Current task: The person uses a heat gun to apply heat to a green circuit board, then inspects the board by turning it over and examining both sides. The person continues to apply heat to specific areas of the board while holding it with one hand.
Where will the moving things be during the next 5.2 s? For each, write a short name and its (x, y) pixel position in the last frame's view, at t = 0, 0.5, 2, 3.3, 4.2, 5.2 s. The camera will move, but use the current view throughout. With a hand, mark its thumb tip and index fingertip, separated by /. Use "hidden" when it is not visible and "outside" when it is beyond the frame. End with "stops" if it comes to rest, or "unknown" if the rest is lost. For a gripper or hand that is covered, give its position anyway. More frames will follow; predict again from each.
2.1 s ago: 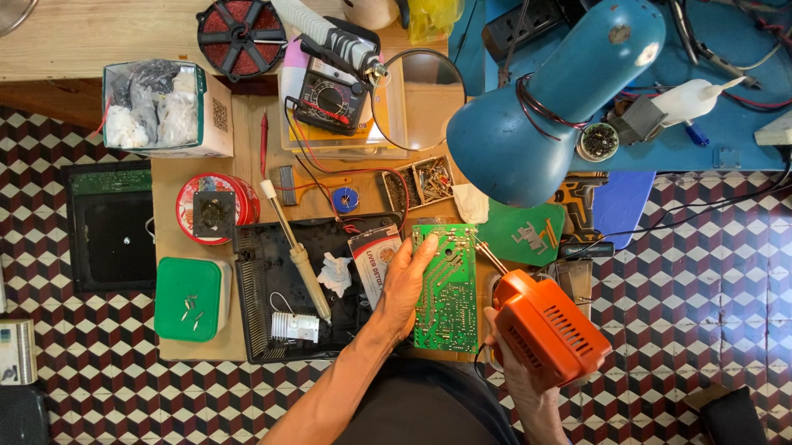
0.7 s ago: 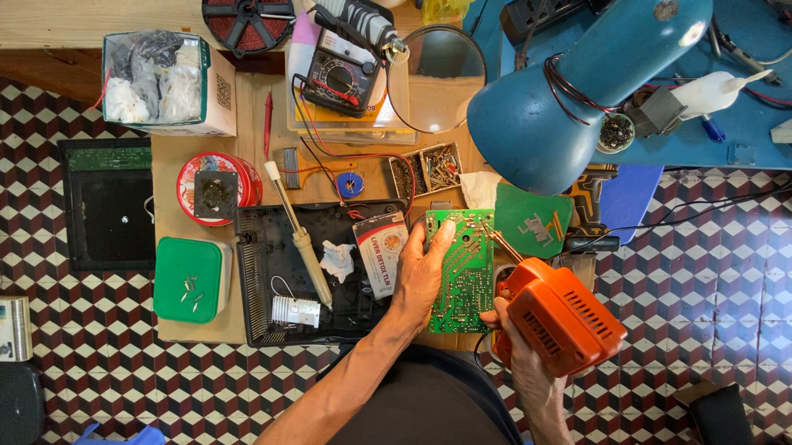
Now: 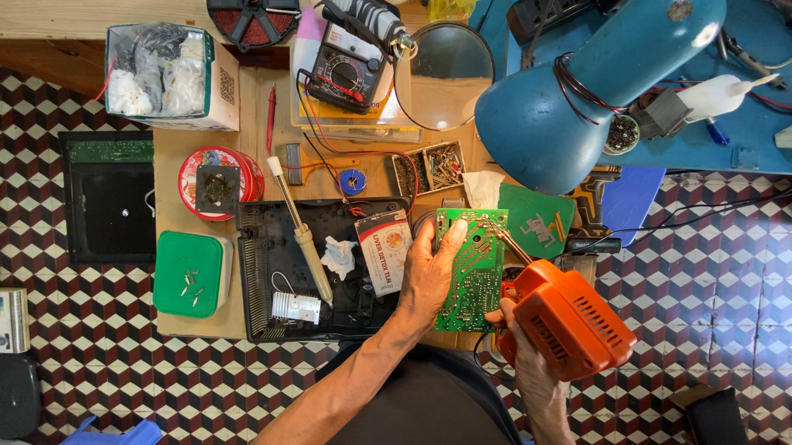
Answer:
orange soldering gun with vent slots: (568, 321) (571, 320) (564, 318) (623, 335) (601, 329) (592, 324)
left hand: (460, 225)/(467, 228) (460, 226)/(468, 228) (463, 225)/(471, 228) (446, 210)/(463, 208) (483, 225)/(479, 215) (465, 223)/(460, 215)
right hand: (517, 324)/(530, 304) (517, 329)/(530, 302) (526, 327)/(535, 300) (569, 324)/(625, 302) (548, 320)/(566, 301) (535, 322)/(549, 302)

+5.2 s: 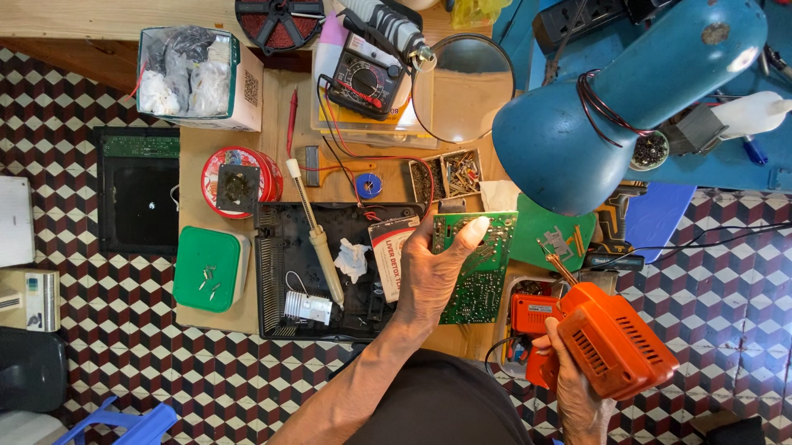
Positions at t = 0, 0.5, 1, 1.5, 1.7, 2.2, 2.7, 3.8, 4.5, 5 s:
green circuit board: (473, 268) (467, 282) (469, 278) (473, 280) (448, 263) (449, 264) (460, 266) (474, 247) (477, 247) (483, 246)
orange soldering gun with vent slots: (610, 340) (608, 338) (606, 339) (608, 345) (639, 351) (558, 289) (534, 234) hidden hidden (532, 214)
left hand: (479, 231)/(475, 222) (457, 221)/(471, 220) (450, 212)/(470, 211) (457, 215)/(472, 213) (437, 206)/(452, 203) (449, 219)/(450, 213) (461, 230)/(463, 231) (480, 249)/(483, 235) (482, 253)/(484, 234) (487, 259)/(484, 225)
right hand: (550, 335)/(566, 315) (550, 334)/(569, 313) (549, 334)/(579, 309) (550, 335)/(575, 313) (595, 350)/(630, 336) (575, 321)/(599, 296) (550, 255)/(564, 224) (490, 235)/(497, 224) (495, 234)/(503, 226) (502, 245)/(509, 233)

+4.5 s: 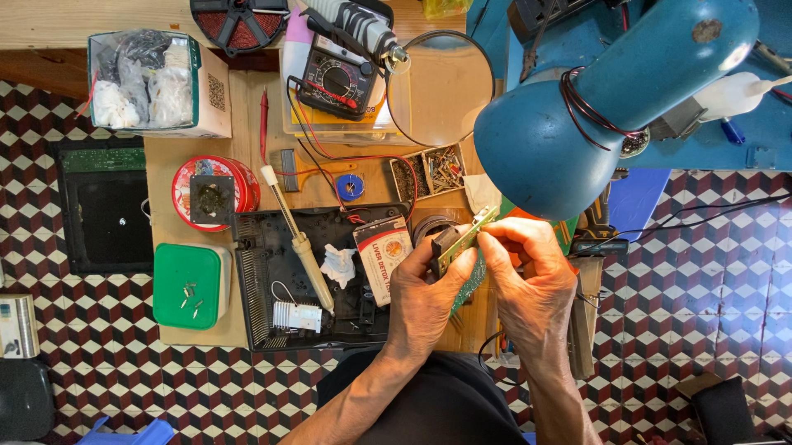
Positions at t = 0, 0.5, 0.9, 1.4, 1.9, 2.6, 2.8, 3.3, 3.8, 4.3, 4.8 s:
green circuit board: (465, 253) (471, 252) (484, 255) (481, 258) (478, 268) (478, 278) (481, 282) (483, 289) (477, 291) (476, 290) (482, 284)
left hand: (471, 260)/(471, 238) (477, 266)/(471, 232) (486, 277)/(483, 240) (491, 274)/(482, 239) (479, 262)/(479, 240) (473, 252)/(480, 243) (470, 238)/(481, 234) (470, 226)/(485, 226) stops
right hand: (483, 240)/(491, 231) (491, 250)/(497, 237) (507, 254)/(508, 243) (503, 254)/(507, 243) (496, 251)/(501, 235) (493, 246)/(496, 232) (512, 237)/(518, 222) (508, 239)/(511, 214) (502, 241)/(508, 215) (503, 240)/(507, 214) (513, 232)/(510, 212)

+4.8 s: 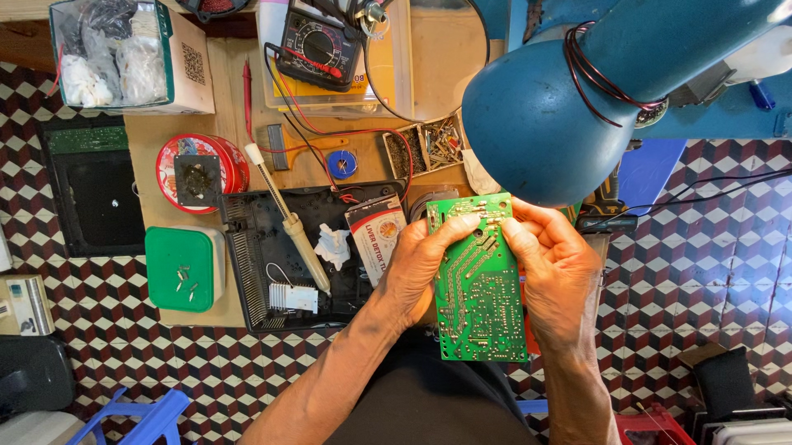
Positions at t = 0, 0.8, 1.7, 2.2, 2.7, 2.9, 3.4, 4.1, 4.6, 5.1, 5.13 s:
green circuit board: (478, 278) (475, 271) (476, 276) (474, 276) (474, 270) (472, 270) (468, 274) (465, 271) (458, 274) (450, 281) (448, 281)
left hand: (467, 221)/(485, 218) (476, 227)/(485, 214) (468, 226)/(483, 217) (467, 223)/(482, 217) (465, 231)/(476, 227) (458, 226)/(474, 220) (454, 221)/(473, 212) (462, 229)/(473, 219) (460, 225)/(472, 217) (438, 210)/(472, 213) (438, 209)/(472, 214)
right hand: (511, 223)/(508, 200) (513, 230)/(513, 206) (509, 230)/(513, 201) (506, 230)/(510, 200) (505, 221)/(507, 195) (498, 218)/(502, 193) (493, 225)/(497, 198) (499, 227)/(501, 203) (492, 231)/(498, 206) (485, 229)/(487, 201) (484, 228)/(485, 200)

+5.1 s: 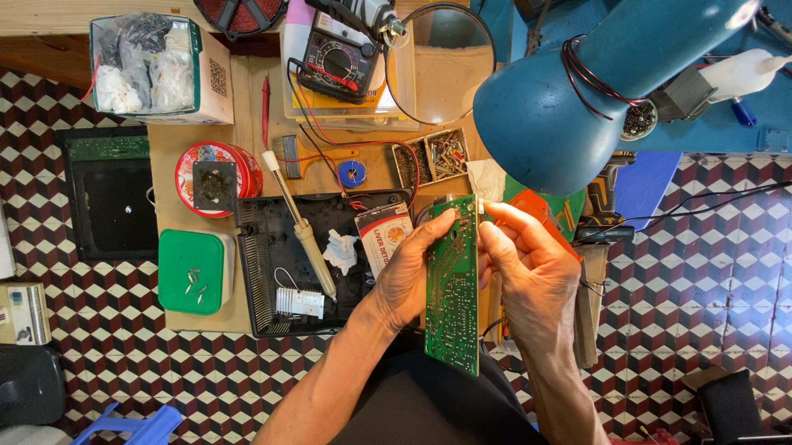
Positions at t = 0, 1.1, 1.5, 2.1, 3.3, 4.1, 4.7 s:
green circuit board: (453, 283) (459, 268) (456, 268) (454, 268) (450, 268) (454, 286) (458, 295)
left hand: (444, 214)/(476, 219) (443, 218)/(464, 215) (448, 222)/(460, 216) (448, 222)/(459, 214) (434, 212)/(449, 209) (443, 243)/(456, 234) (451, 246)/(462, 242)
right hand: (488, 232)/(489, 206) (489, 246)/(489, 218) (490, 245)/(488, 219) (487, 244)/(485, 220) (475, 230)/(474, 207) (488, 254)/(483, 233) (491, 267)/(488, 244)

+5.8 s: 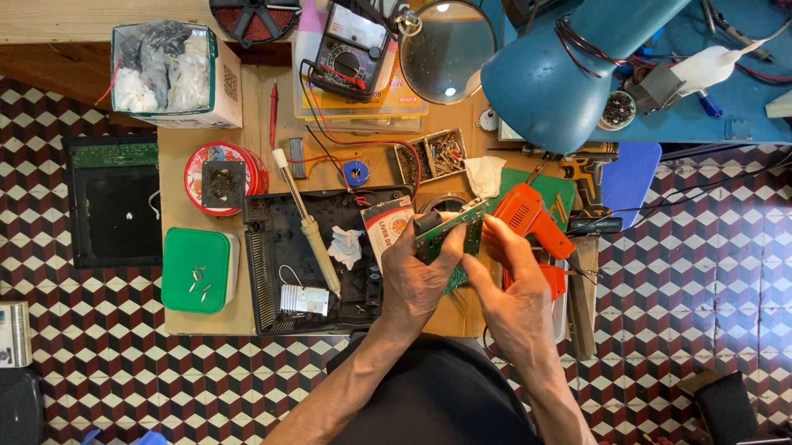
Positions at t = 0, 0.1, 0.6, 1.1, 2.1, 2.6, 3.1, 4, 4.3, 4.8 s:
green circuit board: (453, 244) (450, 238) (498, 232) (500, 229) (497, 230) (500, 231) (481, 222) (447, 251) (453, 256) (456, 251)
left hand: (460, 232)/(457, 226) (461, 228)/(455, 223) (507, 267)/(480, 208) (511, 259)/(483, 200) (499, 267)/(485, 209) (496, 276)/(487, 209) (484, 265)/(468, 202) (421, 229)/(445, 224) (437, 214)/(459, 213) (459, 200)/(471, 202)
right hand: (465, 262)/(488, 218) (445, 279)/(484, 215) (488, 259)/(487, 222) (531, 235)/(506, 208) (525, 242)/(507, 216) (533, 238)/(507, 215) (500, 235)/(479, 210) (462, 231)/(466, 198) (468, 229)/(483, 197) (475, 222)/(497, 188)

